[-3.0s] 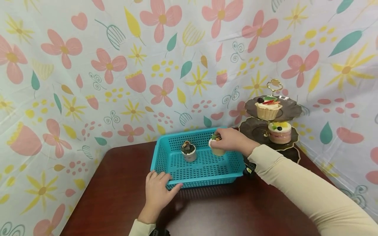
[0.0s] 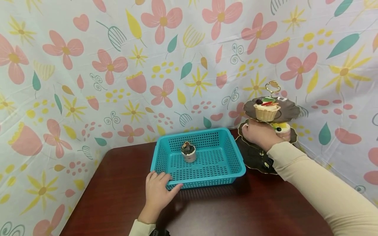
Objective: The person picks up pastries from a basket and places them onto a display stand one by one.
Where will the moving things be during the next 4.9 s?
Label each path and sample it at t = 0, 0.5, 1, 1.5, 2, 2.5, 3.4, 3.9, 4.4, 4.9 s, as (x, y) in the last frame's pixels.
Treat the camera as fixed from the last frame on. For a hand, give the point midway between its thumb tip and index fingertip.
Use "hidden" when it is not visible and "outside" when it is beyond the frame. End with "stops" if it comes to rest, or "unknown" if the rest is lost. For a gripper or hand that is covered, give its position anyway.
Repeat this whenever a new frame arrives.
pink-frosted fruit tart: (247, 128) (247, 129) (249, 129) (255, 132) stops
right hand: (273, 118) (251, 121) (255, 128) (252, 128) (240, 138) (232, 144) (225, 154) (215, 150) (202, 143) (193, 139)

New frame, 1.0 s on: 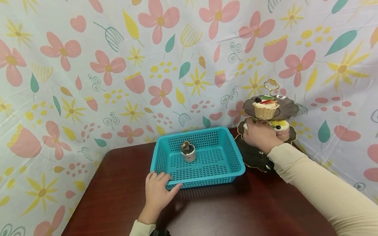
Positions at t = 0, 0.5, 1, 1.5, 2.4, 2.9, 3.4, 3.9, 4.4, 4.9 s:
right hand: (254, 127) (251, 127) (239, 136) (231, 143) (224, 153) (214, 149) (201, 143) (192, 139) (192, 143) (192, 148)

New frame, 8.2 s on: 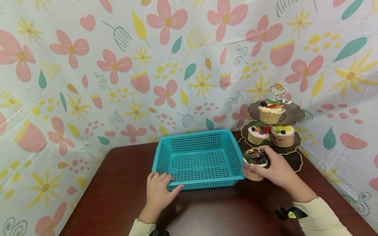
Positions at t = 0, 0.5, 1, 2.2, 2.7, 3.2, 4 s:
chocolate-topped round cake: (255, 164) (264, 166) (268, 169) (261, 163) (261, 161) (262, 160) (264, 161)
right hand: (259, 158) (270, 159) (273, 164) (267, 158) (268, 152) (269, 150) (286, 155)

